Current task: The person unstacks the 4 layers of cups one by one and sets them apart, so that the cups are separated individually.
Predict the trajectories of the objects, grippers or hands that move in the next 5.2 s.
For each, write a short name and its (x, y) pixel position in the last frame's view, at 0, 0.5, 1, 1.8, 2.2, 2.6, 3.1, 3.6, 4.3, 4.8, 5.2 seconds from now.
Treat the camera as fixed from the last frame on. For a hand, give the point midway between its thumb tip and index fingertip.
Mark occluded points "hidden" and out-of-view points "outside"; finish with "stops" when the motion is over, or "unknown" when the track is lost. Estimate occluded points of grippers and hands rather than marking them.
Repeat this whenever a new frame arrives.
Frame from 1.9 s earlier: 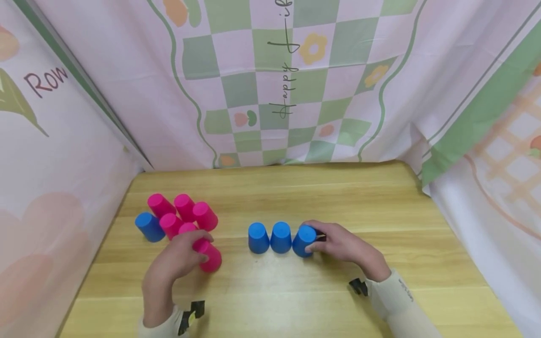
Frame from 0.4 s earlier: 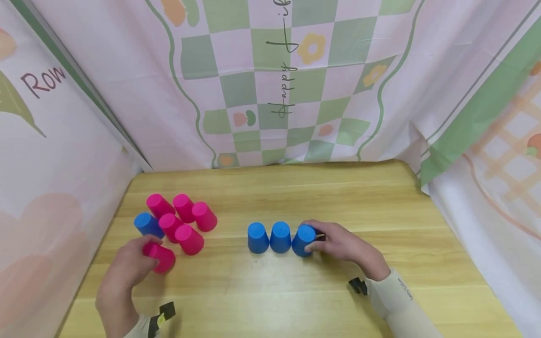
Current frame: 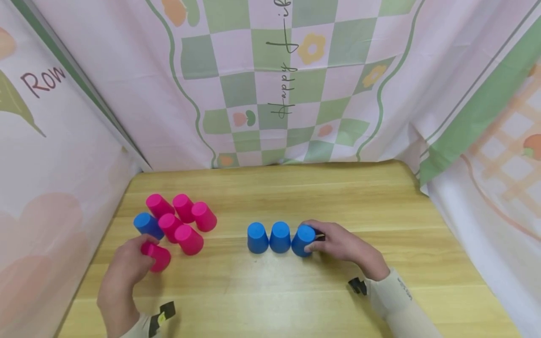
left hand: (164, 252) (161, 252) (162, 251) (163, 236) (166, 222) (191, 213) (232, 218) (263, 225) (271, 233) (271, 233) (262, 233)

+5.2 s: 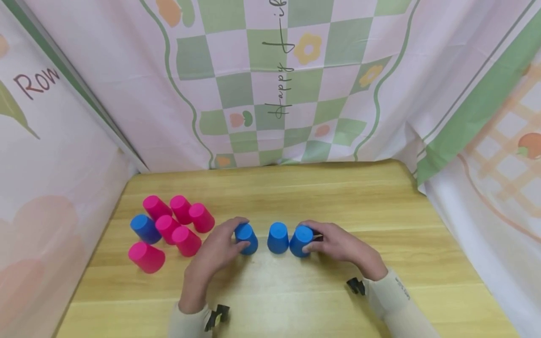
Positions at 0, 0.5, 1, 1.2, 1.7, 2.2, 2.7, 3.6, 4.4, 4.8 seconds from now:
blue plastic cup: (246, 239) (237, 245) (221, 250) (215, 253) (199, 262) (187, 263) (180, 263) (172, 263) stops
left hand: (260, 233) (250, 238) (234, 243) (229, 244) (213, 254) (200, 257) (191, 256) (182, 259) (185, 256) (181, 249)

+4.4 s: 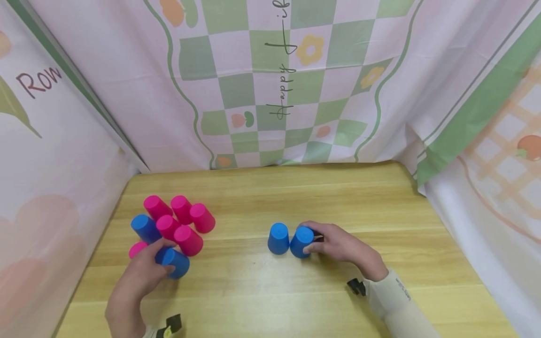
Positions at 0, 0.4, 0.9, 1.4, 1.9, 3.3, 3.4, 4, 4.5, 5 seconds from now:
left hand: (186, 257) (183, 249) (183, 240) (213, 236) (242, 231) (294, 228) (295, 228) (298, 231) (297, 232) (286, 230)

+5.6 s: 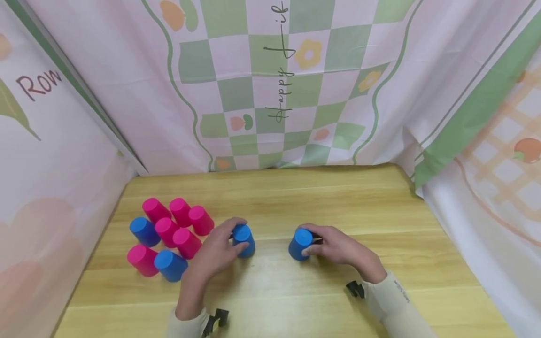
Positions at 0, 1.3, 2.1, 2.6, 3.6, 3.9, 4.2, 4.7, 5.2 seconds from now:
blue plastic cup: (243, 240) (210, 248) (208, 250) (209, 250) (205, 248) stops
left hand: (259, 233) (226, 240) (221, 242) (223, 240) (255, 229) (275, 231) (290, 232) (304, 232) (318, 238)
right hand: (310, 243) (310, 243) (310, 243) (310, 243) (310, 244) (310, 244) (309, 242) (315, 240) (334, 236)

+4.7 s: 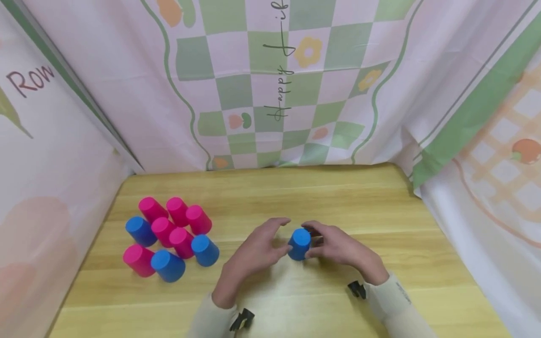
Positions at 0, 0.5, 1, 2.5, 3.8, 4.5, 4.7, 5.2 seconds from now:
blue plastic cup: (299, 244) (300, 245) (300, 245) (262, 256) (193, 283) (186, 280) stops
left hand: (302, 232) (317, 239) (317, 239) (279, 252) (209, 275) (199, 274) stops
right hand: (314, 240) (333, 236) (333, 237) (321, 231) (321, 236) stops

